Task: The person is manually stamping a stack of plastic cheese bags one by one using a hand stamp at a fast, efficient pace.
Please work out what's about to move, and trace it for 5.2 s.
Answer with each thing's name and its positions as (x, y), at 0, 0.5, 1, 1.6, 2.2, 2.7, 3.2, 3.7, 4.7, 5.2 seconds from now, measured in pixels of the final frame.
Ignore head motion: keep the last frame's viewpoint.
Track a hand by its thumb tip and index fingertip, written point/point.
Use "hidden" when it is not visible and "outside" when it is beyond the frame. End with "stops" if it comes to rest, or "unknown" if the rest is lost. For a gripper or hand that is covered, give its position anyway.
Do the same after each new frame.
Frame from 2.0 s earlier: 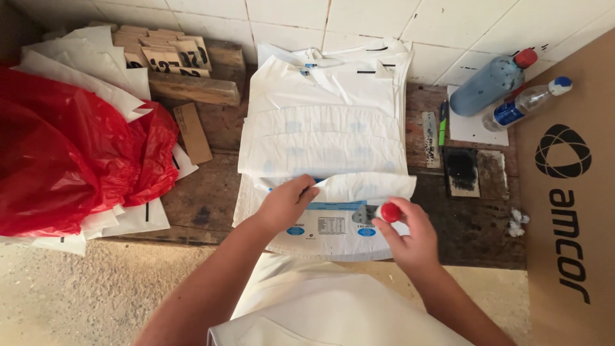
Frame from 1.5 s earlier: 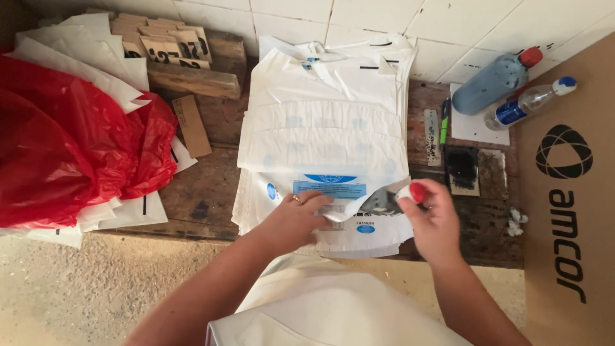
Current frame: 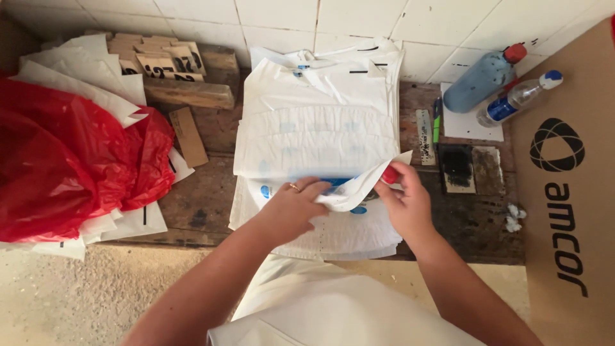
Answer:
grey hand stamp with red-capped white handle: (382, 180) (396, 189) (362, 195) (408, 190) (366, 190) (464, 176) (477, 192) (471, 197) (440, 199) (420, 210)
bunch of white plastic cheese bags with blue print: (319, 178) (321, 179) (321, 173) (320, 177) (320, 172) (319, 175) (320, 176) (329, 155) (321, 163) (321, 163)
left hand: (311, 228)/(325, 215) (318, 206)/(316, 202) (322, 205)/(325, 200) (319, 205)/(317, 200) (316, 228)/(325, 224) (307, 236)/(317, 223) (313, 214)/(313, 214) (310, 143)/(323, 119) (317, 199)/(314, 166) (318, 198)/(314, 167)
right hand: (377, 184)/(391, 166) (409, 189)/(423, 172) (354, 202)/(368, 183) (422, 191)/(437, 170) (363, 192)/(375, 173) (482, 177)/(498, 164) (498, 191)/(513, 182) (492, 193)/(505, 187) (463, 192)/(458, 189) (444, 203)/(433, 196)

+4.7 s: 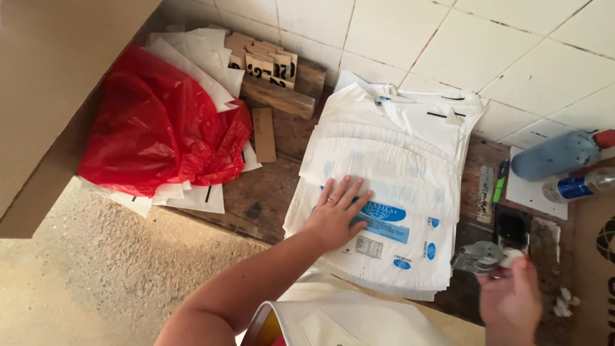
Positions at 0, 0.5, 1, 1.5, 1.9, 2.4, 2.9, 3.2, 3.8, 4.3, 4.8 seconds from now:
grey hand stamp with red-capped white handle: (492, 259) (461, 263) (455, 262) (453, 262) (498, 256) (547, 220) (541, 220) (553, 212) (419, 233) (360, 223) (393, 224)
left hand: (367, 223)/(371, 192) (368, 223)/(371, 192) (367, 223)/(370, 192) (366, 226)/(370, 194) (366, 225)/(369, 193) (366, 223)/(371, 193) (362, 215)/(367, 188) (341, 204)/(349, 195) (312, 245)/(326, 227) (302, 246)/(319, 227) (312, 243)/(319, 236)
right hand: (520, 259)/(514, 254) (491, 264)/(478, 254) (484, 263)/(477, 253) (481, 263)/(479, 254) (533, 259)/(536, 258) (555, 222)/(575, 210) (545, 221)/(563, 212) (565, 212)/(587, 207) (420, 241)/(445, 226) (358, 232)/(376, 213) (398, 234)/(424, 218)

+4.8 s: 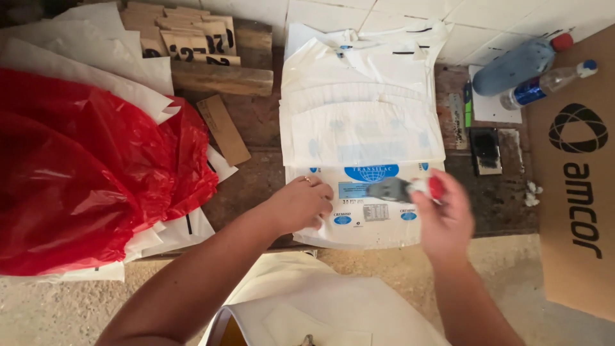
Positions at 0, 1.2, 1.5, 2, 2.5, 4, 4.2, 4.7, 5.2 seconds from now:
grey hand stamp with red-capped white handle: (406, 189) (434, 224) (439, 226) (438, 230) (365, 197) (513, 129) (533, 134) (367, 193) (408, 184)
left hand: (318, 226)/(323, 217) (310, 235)/(323, 223) (325, 210)/(323, 214) (334, 201)/(317, 212) (336, 204)/(347, 204) (316, 220)/(316, 217) (323, 207)/(322, 212) (327, 179)/(323, 170) (320, 214)/(321, 206)
right hand: (414, 197)/(434, 175) (453, 228)/(465, 208) (459, 233)/(472, 212) (455, 236)/(470, 215) (357, 204)/(370, 184) (526, 127)/(540, 110) (553, 136)/(567, 123) (366, 203)/(377, 181) (424, 188)/(440, 166)

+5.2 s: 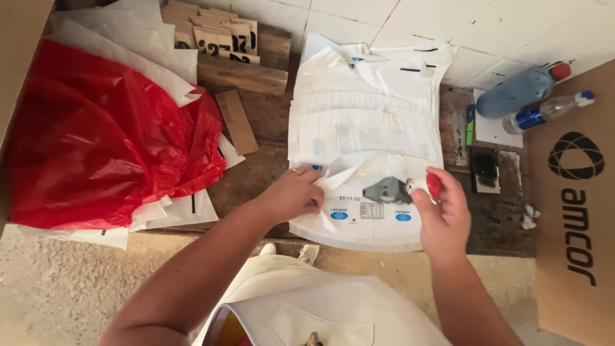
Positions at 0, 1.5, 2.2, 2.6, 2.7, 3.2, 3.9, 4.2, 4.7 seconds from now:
grey hand stamp with red-capped white handle: (402, 189) (480, 162) (507, 154) (513, 148) (500, 150) (366, 185) (402, 178) (367, 175) (395, 156)
bunch of white plastic cheese bags with blue print: (366, 159) (367, 155) (369, 151) (366, 155) (366, 153) (367, 148) stops
left hand: (316, 213)/(318, 205) (316, 215)/(332, 194) (312, 213)/(326, 197) (319, 202)/(317, 204) (322, 196)/(318, 202) (325, 150)/(325, 151) (324, 186)/(324, 182) (328, 149)/(326, 148) (316, 198)/(328, 183)
right hand: (416, 194)/(433, 174) (493, 165)/(510, 148) (516, 153)/(527, 139) (525, 148)/(539, 135) (516, 153)/(529, 138) (365, 193)/(375, 172) (418, 178)/(429, 157) (368, 182)/(382, 159) (402, 156)/(420, 136)

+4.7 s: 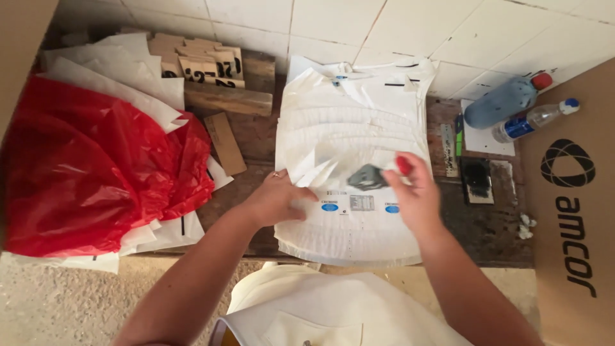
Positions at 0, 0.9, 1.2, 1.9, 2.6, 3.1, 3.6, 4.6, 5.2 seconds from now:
grey hand stamp with red-capped white handle: (380, 174) (496, 166) (498, 161) (344, 187) (394, 188) (337, 170) (400, 147) (496, 163) (420, 168)
bunch of white plastic cheese bags with blue print: (351, 165) (356, 168) (356, 170) (354, 162) (348, 160) (351, 150) (353, 152) stops
left hand: (304, 219)/(316, 203) (316, 193)/(316, 189) (311, 183)/(309, 186) (315, 196)/(317, 184) (311, 175)/(313, 173) (318, 135)/(317, 137) (305, 149)/(303, 137) (304, 168)/(315, 159) (309, 149)/(312, 148)
right hand: (387, 174)/(403, 154) (501, 164)/(518, 149) (505, 158)/(517, 143) (342, 195)/(351, 174) (413, 188)/(424, 169) (338, 172)/(350, 152) (411, 145)/(426, 125) (501, 162)/(518, 148) (437, 169)/(446, 149)

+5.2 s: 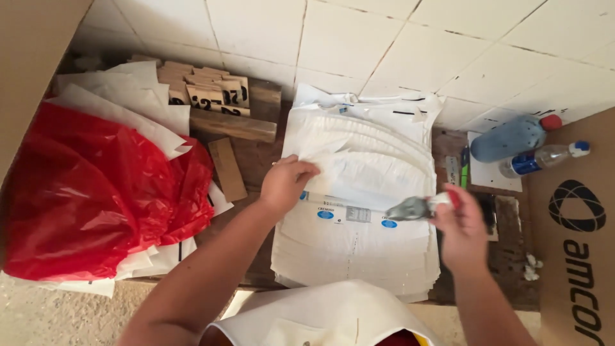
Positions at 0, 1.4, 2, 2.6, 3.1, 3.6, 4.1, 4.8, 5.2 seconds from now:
grey hand stamp with red-capped white handle: (424, 207) (338, 199) (384, 194) (364, 219) (363, 199) (355, 189) (522, 204) (507, 201) (434, 219)
left hand: (312, 177)/(315, 175) (314, 182)/(316, 177) (309, 203)/(311, 199) (308, 197)/(308, 196) (311, 179)/(309, 179) (303, 178)/(296, 175) (300, 194)/(308, 197) (301, 226)/(308, 214) (316, 194)/(311, 193)
right hand: (442, 210)/(452, 189) (339, 204)/(350, 185) (399, 195)/(411, 176) (387, 204)/(370, 195) (376, 196)/(386, 178) (361, 189)/(375, 169) (528, 206)/(547, 191) (515, 201)/(529, 187) (450, 221)/(462, 199)

